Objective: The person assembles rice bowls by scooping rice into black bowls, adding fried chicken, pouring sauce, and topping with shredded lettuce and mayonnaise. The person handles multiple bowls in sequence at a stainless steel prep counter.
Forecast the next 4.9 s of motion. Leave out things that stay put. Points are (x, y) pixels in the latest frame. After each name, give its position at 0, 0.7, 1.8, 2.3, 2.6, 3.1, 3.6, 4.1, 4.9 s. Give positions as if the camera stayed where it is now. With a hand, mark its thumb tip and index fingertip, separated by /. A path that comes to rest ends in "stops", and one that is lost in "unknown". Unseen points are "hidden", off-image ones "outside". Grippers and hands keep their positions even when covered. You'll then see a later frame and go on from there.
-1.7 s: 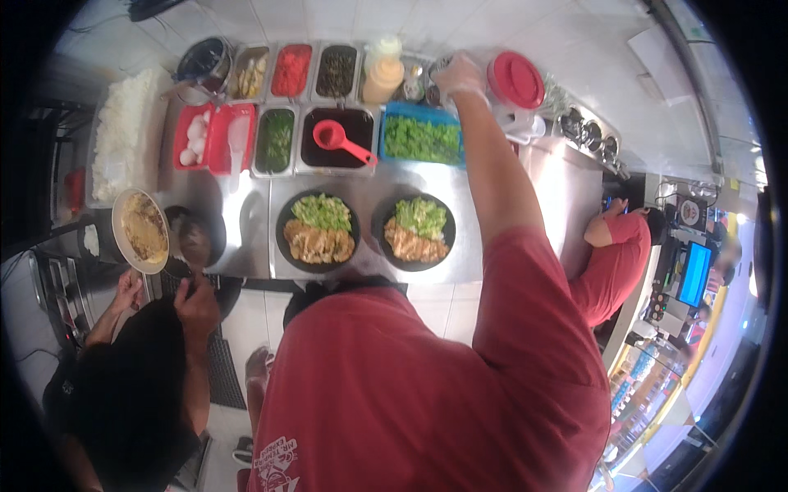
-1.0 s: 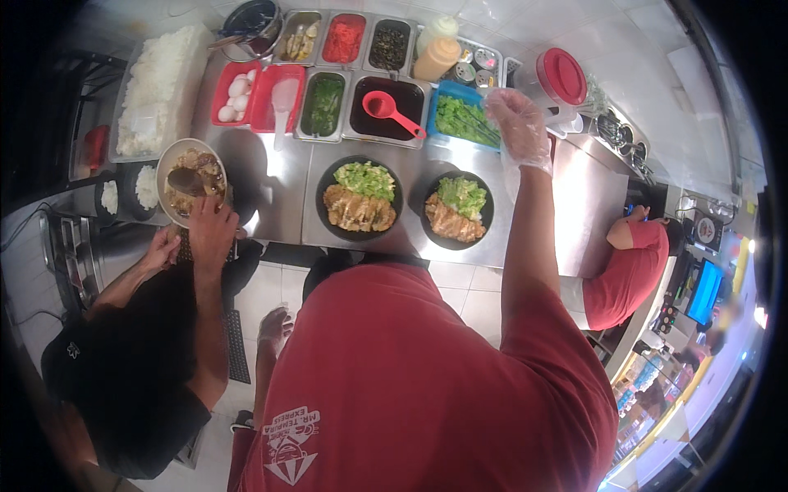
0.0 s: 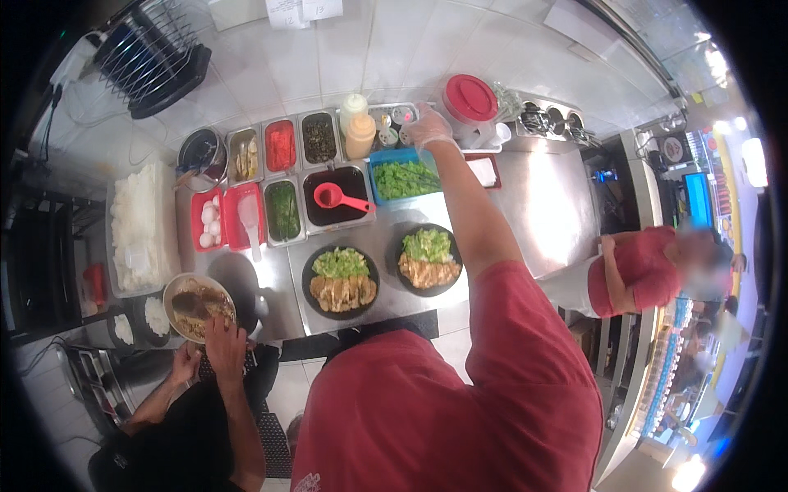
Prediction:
metal seasoning shaker with pink label: (404, 117) (432, 138) (462, 260) (459, 264) (449, 240) (466, 236) (470, 237) (449, 139) (398, 117)
left hand: (237, 332)/(234, 332) (239, 355)/(234, 354) (250, 353)/(247, 351) (241, 336)/(238, 331) (236, 336)/(233, 332) (249, 339)/(245, 339) (241, 358)/(237, 354) (207, 364)/(215, 355) (323, 404)/(324, 402)
right hand: (417, 121)/(417, 119) (406, 146)/(437, 123) (455, 267)/(464, 249) (451, 274)/(460, 253) (444, 254)/(455, 229) (463, 251)/(477, 227) (459, 253)/(476, 228) (427, 154)/(454, 132) (312, 209)/(311, 209)

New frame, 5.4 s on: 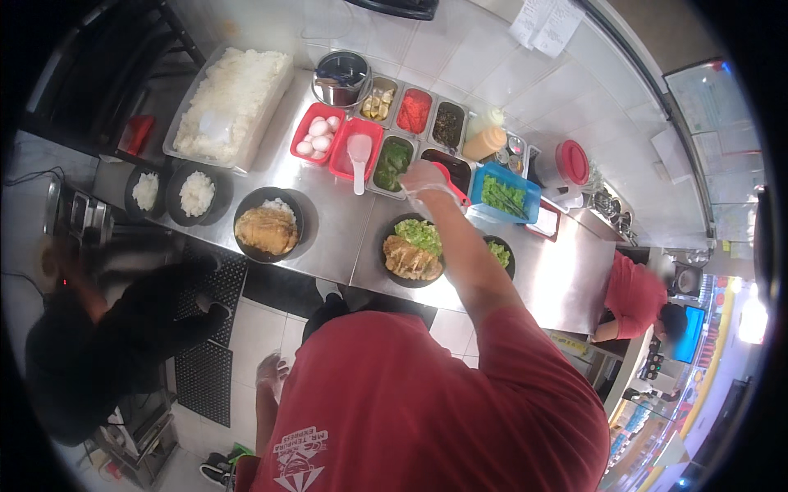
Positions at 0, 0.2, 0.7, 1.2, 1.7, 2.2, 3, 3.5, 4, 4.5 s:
small metal tongs: hidden (404, 168) (402, 162) (409, 159) (405, 164) (410, 163) (422, 182) (429, 272) (427, 271) (445, 223)
left hand: (279, 354)/(279, 350) (276, 358)/(275, 349) (247, 340)/(249, 337) (252, 346)/(254, 340) (245, 336)/(248, 334) (251, 343)/(253, 342) (247, 328)/(251, 326) (253, 315)/(254, 316) (253, 320)/(255, 320) (256, 325)/(258, 325)
right hand: (405, 182)/(410, 181) (420, 175)/(423, 175) (410, 161)/(414, 162) (419, 164)/(427, 166) (407, 164)/(416, 165) (418, 169)/(428, 172) (441, 201)/(445, 201) (440, 286)/(444, 288) (437, 285)/(443, 286) (454, 238)/(463, 238)

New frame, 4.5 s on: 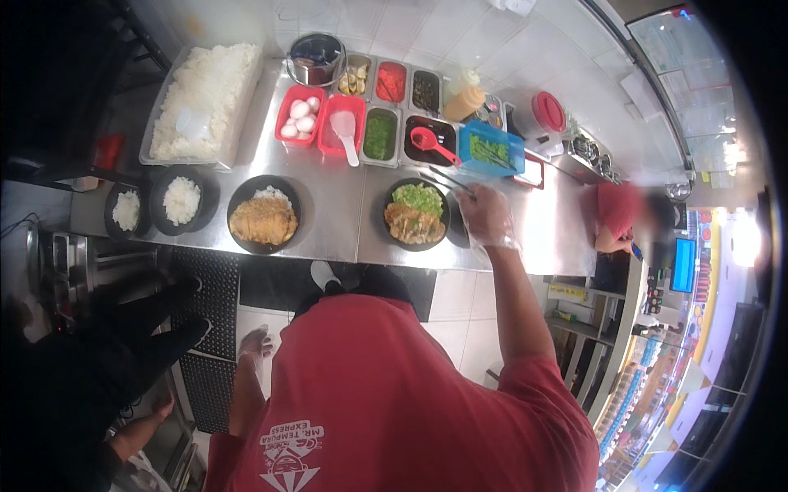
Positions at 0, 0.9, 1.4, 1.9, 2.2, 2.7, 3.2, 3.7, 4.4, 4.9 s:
small metal tongs: (446, 181) (394, 138) (396, 132) (393, 137) (394, 132) (395, 134) (479, 171) (497, 245) (496, 243) (435, 167)
left hand: (264, 327)/(265, 327) (269, 349)/(270, 347) (263, 334)/(264, 332) (268, 350)/(271, 348) (266, 345)/(268, 343) (263, 339)/(265, 337) (261, 329)/(261, 327) (254, 305)/(253, 306) (257, 322)/(259, 319) (257, 326)/(259, 322)
right hand: (457, 193)/(465, 193) (404, 140)/(408, 138) (410, 135)/(420, 137) (406, 136)/(408, 136) (409, 136)/(413, 136) (406, 141)/(415, 142) (493, 184)/(498, 192) (504, 252)/(507, 255) (505, 251)/(511, 249) (449, 182)/(451, 185)

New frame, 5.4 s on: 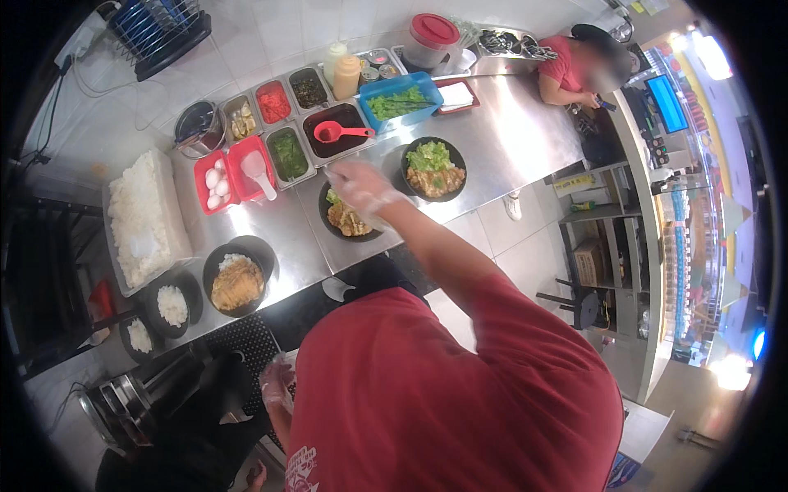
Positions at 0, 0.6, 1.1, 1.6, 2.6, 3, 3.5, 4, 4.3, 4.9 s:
large black bowl of chicken, lettuce and mayonnaise: (350, 213) (358, 203) (436, 171) (508, 121) (515, 104) stops
smaller black bowl of chicken, lettuce and mayonnaise: (433, 170) (430, 168) (503, 153) (547, 108) stops
black bowl of rice with egg-covered cutlet: (235, 279) (235, 279) (235, 279) (235, 279) (235, 279) (235, 285) (319, 240) (413, 184) (420, 181) (420, 181)
left hand: (277, 359)/(280, 356) (322, 228)/(307, 212) (395, 196)/(371, 181) (482, 136)/(466, 129) (285, 305)/(285, 303) (232, 306)/(222, 298) (311, 270)/(294, 265) (407, 229)/(381, 224) (362, 314)/(346, 313) (395, 350)/(389, 346)
right hand: (333, 183)/(339, 181) (432, 199)/(424, 200) (497, 184)/(491, 183) (545, 145)/(541, 146) (505, 200)/(502, 203) (496, 225)/(497, 228) (469, 171)/(468, 167) (417, 99)/(418, 100) (412, 101)/(411, 101) (412, 89)/(410, 88)

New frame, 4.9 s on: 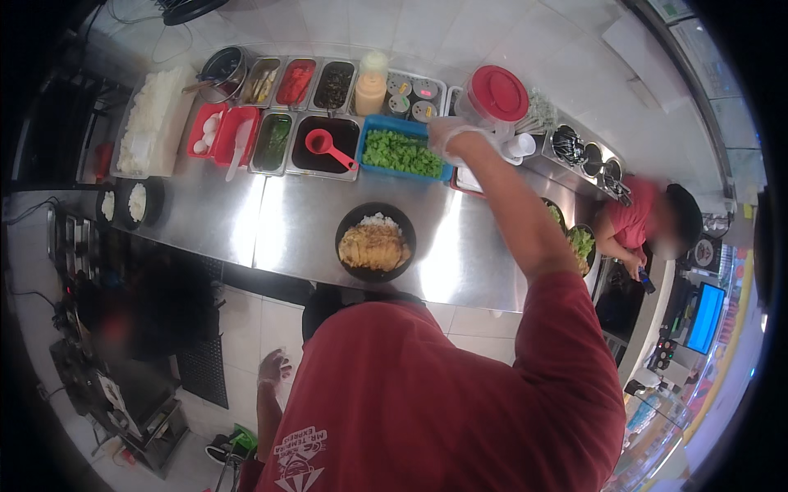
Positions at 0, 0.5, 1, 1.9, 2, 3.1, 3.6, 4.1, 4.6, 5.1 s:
long metal tongs: (422, 145) (427, 159) (428, 151) (465, 160) (461, 160) (406, 221) (407, 220) (434, 153) (437, 154) (423, 199)
left hand: (281, 355)/(282, 348) (284, 356)/(284, 350) (286, 346)/(286, 342) (250, 319)/(253, 317) (251, 320)/(254, 318) (261, 319)/(263, 317) (260, 325)/(262, 325) (263, 323)/(266, 322) (283, 338)/(283, 333) (260, 307)/(263, 305)
right hand: (436, 144)/(438, 142) (445, 165)/(445, 162) (447, 149)/(450, 148) (476, 178)/(480, 177) (474, 180)/(478, 179) (412, 224)/(436, 227) (420, 222)/(446, 225) (442, 161)/(453, 160) (452, 159)/(462, 163) (437, 215)/(442, 216)

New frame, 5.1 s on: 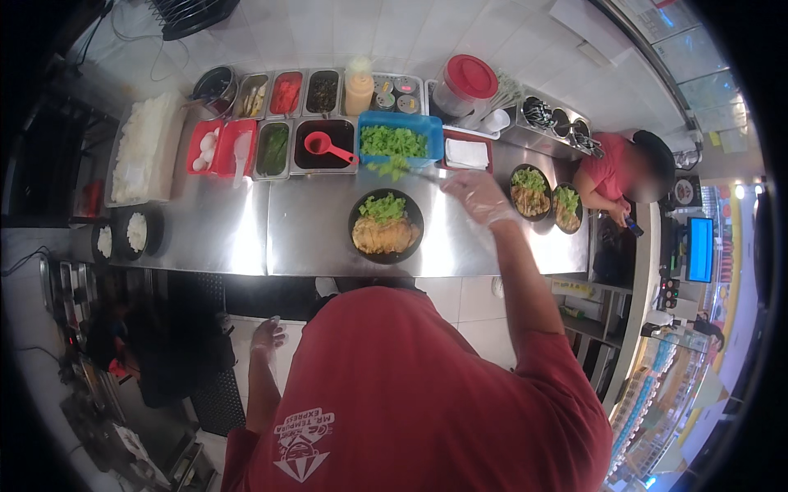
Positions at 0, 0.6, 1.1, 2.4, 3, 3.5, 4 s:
long metal tongs: (425, 175) (414, 214) (415, 219) (411, 199) hidden hidden hidden
squeeze bottle of orange mayonnaise: (358, 92) (358, 92) (358, 92) (358, 92) (358, 92) (365, 93) (518, 13)
left hand: (275, 321)/(277, 319) (262, 334)/(265, 334) (255, 336)/(257, 336) (264, 349)/(267, 348) (291, 361)/(292, 360) (335, 398)/(338, 396) (321, 392)/(321, 388)
right hand: (440, 186)/(444, 188) (415, 220)/(428, 221) (419, 222)/(432, 223) (419, 205)/(432, 205) (385, 124)/(414, 89) (360, 88)/(376, 74) (534, 2)/outside

